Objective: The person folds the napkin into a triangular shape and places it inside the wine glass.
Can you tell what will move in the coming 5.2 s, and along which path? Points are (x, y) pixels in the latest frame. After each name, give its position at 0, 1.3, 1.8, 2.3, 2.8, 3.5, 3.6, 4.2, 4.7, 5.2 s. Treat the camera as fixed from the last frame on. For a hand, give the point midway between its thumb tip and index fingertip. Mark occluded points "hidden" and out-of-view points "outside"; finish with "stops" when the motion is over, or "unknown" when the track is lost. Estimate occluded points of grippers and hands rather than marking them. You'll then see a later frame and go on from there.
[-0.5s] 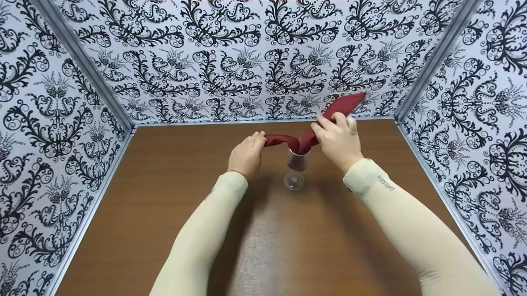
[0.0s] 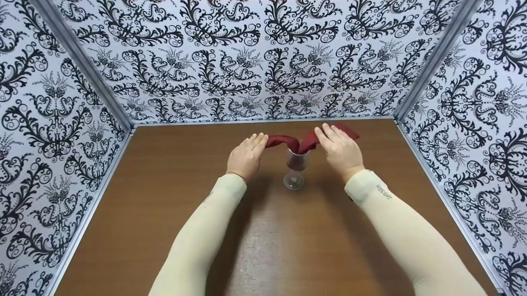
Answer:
left hand: (264, 144) (275, 146) (274, 152) (275, 156) (277, 159) (279, 160) stops
right hand: (323, 136) (318, 143) (321, 147) (321, 150) (320, 151) (317, 150) stops

